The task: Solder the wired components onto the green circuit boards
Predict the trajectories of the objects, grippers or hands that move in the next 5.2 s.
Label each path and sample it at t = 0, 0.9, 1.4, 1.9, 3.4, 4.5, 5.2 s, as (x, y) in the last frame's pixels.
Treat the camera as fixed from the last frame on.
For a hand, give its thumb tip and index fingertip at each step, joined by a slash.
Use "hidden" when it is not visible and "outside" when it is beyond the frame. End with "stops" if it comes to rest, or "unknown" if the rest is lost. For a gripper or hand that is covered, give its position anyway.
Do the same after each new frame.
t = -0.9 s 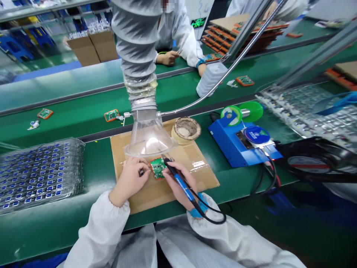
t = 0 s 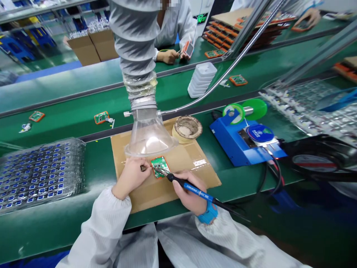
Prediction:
blue soldering iron: (192, 189) (193, 190) (191, 191) (224, 171) hidden (158, 187) (163, 176)
green circuit board in orange case: (160, 167) (160, 167) (159, 167) (160, 167) (50, 120) stops
green circuit board in orange case: (102, 118) (102, 118) (102, 118) (102, 118) (68, 121) (141, 186) (150, 168)
left hand: (149, 168)/(149, 173) (148, 168)/(149, 174) (149, 167)/(148, 174) (148, 168)/(148, 173) (65, 123)/(67, 126) (58, 168)/(61, 166) (122, 171)/(122, 173)
right hand: (174, 180)/(174, 179) (174, 181)/(175, 179) (174, 182)/(174, 180) (205, 160)/(207, 158) unknown

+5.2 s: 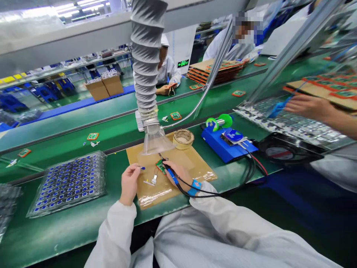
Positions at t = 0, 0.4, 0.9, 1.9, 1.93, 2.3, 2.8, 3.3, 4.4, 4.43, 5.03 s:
blue soldering iron: (172, 174) (171, 174) (183, 173) (194, 170) (194, 170) (191, 171) (191, 170) (191, 171) (217, 159) (217, 157) (214, 162)
green circuit board in orange case: (161, 166) (167, 162) (178, 152) (172, 153) (171, 153) (170, 152) (170, 152) (170, 153) (170, 154) (169, 154) (154, 121)
small blue component: (143, 168) (155, 172) (164, 174) hidden hidden hidden hidden hidden hidden hidden hidden
left hand: (141, 168)/(140, 171) (156, 171)/(153, 174) (166, 175)/(166, 178) (157, 170)/(158, 174) (157, 170)/(158, 174) (158, 170)/(158, 174) (157, 171)/(158, 174) (157, 170)/(158, 174) (157, 173)/(157, 175) (157, 173)/(157, 175) (132, 136)/(131, 137)
right hand: (166, 171)/(162, 163) (167, 172)/(162, 164) (168, 173)/(167, 164) (181, 168)/(180, 168) (180, 168)/(180, 168) (178, 169)/(178, 168) (178, 168)/(178, 168) (178, 169)/(178, 169) (202, 153)/(202, 150) (201, 151)/(202, 148) (200, 156)/(201, 152)

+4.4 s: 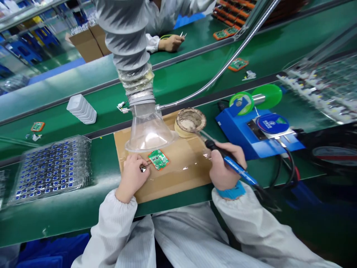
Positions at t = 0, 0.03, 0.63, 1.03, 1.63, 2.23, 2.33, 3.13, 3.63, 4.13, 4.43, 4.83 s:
blue soldering iron: (231, 162) (231, 159) (224, 163) (225, 162) (218, 164) (223, 170) (216, 173) (167, 185) (169, 178) (173, 182) (175, 183) (177, 177)
green circuit board in orange case: (158, 159) (157, 160) (121, 107) (76, 121) stops
green circuit board in orange case: (164, 93) (164, 93) (164, 93) (164, 93) (104, 115) (102, 202) (127, 195) (143, 179) (147, 177) (143, 181) (147, 179) (150, 176)
small blue component: hidden hidden hidden hidden hidden hidden hidden (67, 164) (84, 161) (151, 178) hidden hidden
left hand: (147, 166)/(147, 169) (146, 167)/(146, 169) (116, 119)/(114, 120) (119, 110)/(118, 108) (113, 123)/(110, 125) (119, 159)/(122, 163) (133, 163)/(134, 171) (66, 166)/(70, 164) (81, 169)/(83, 169) (154, 182)/(151, 183) (156, 183)/(156, 185) (154, 178)/(156, 181)
right hand: (209, 150)/(210, 146) (209, 147)/(211, 142) (206, 152)/(208, 146) (206, 153)/(208, 147) (200, 153)/(202, 147) (203, 159)/(207, 154) (196, 162)/(200, 157) (155, 182)/(152, 168) (160, 176)/(156, 164) (155, 183)/(158, 169) (155, 180)/(157, 170) (157, 176)/(160, 167)

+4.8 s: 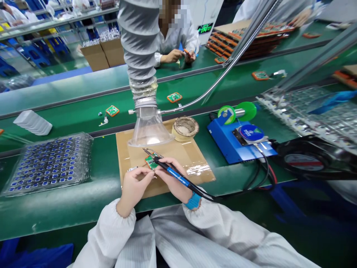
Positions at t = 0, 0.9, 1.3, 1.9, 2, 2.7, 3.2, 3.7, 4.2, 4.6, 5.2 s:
blue soldering iron: (173, 172) (182, 174) (183, 175) (186, 176) (195, 171) (212, 168) (209, 167) (210, 167) (201, 171) (164, 191) (167, 180)
green circuit board in orange case: (152, 162) (154, 160) (154, 160) (154, 159) (154, 160) (144, 159) (117, 99) (80, 119) stops
green circuit board in orange case: (175, 98) (175, 98) (175, 98) (175, 98) hidden hidden hidden hidden (133, 170) (143, 176) (148, 166)
left hand: (152, 173)/(154, 176) (145, 166)/(145, 170) (145, 166)/(145, 170) (145, 166)/(145, 171) (145, 166)/(144, 171) (136, 162)/(131, 165) (124, 114)/(123, 113) unknown
right hand: (156, 171)/(158, 163) (167, 170)/(167, 170) (168, 171)/(168, 170) (172, 170)/(171, 170) (181, 165)/(180, 165) (197, 158)/(199, 153) (194, 159)/(195, 155) (195, 158)/(195, 155) (184, 162)/(187, 158) (157, 190)/(151, 176) (158, 177)/(155, 163)

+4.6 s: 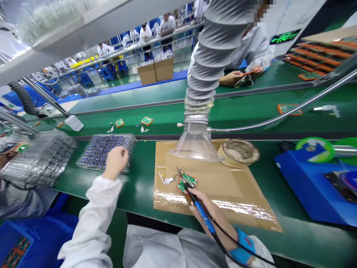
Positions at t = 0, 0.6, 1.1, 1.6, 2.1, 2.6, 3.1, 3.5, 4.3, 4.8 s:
blue soldering iron: (201, 210) (205, 200) (217, 196) (220, 194) (220, 193) (221, 193) (226, 196) (243, 202) (234, 203) (231, 202)
green circuit board in orange case: (187, 183) (191, 177) (194, 174) (198, 173) (198, 173) (199, 173) (199, 175) (196, 175) stops
small blue component: hidden (129, 152) (188, 181) hidden hidden hidden hidden hidden hidden hidden
left hand: (129, 153)/(130, 155) (127, 154)/(126, 155) (193, 184)/(188, 187) (193, 186)/(193, 189) (193, 185)/(194, 189) (194, 186)/(194, 189) (186, 178)/(186, 182) (182, 176)/(180, 182) stops
right hand: (192, 206)/(188, 189) (195, 193)/(194, 177) (198, 186)/(202, 178) (198, 183)/(203, 176) (198, 183)/(203, 176) (199, 183)/(204, 176) (205, 182)/(209, 177) (219, 189)/(219, 190) (211, 190)/(213, 190) (210, 190)/(212, 190)

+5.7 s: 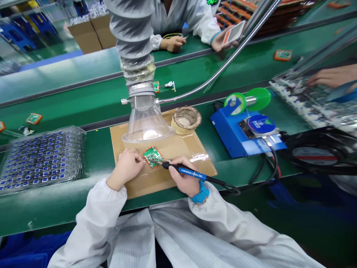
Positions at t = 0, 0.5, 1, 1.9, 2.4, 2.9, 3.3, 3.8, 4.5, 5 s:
blue soldering iron: (187, 171) (213, 162) (215, 152) (212, 153) (210, 153) (213, 154) (210, 156) (168, 177) (159, 178) (163, 170)
green circuit board in orange case: (153, 157) (153, 157) (142, 159) (137, 170) (103, 112) (87, 110) stops
green circuit board in orange case: (156, 87) (156, 87) (156, 87) (156, 87) (156, 87) (116, 83) (111, 119) (137, 184) (136, 177) (144, 165)
small blue component: hidden hidden hidden hidden hidden hidden hidden hidden (59, 166) (73, 155)
left hand: (144, 161)/(143, 167) (143, 161)/(142, 167) (138, 161)/(133, 164) (115, 165)/(112, 170) (90, 111)/(89, 109) (132, 98)/(131, 98) (124, 132)/(117, 138) (144, 169)/(145, 162) (58, 167)/(62, 165) (68, 163)/(70, 162)
right hand: (169, 166)/(171, 166) (196, 153)/(196, 153) (199, 141)/(202, 136) (195, 144)/(199, 139) (194, 144)/(197, 140) (195, 145)/(198, 140) (194, 147)/(197, 142) (154, 170)/(155, 159) (150, 176)/(148, 163) (155, 168)/(152, 156)

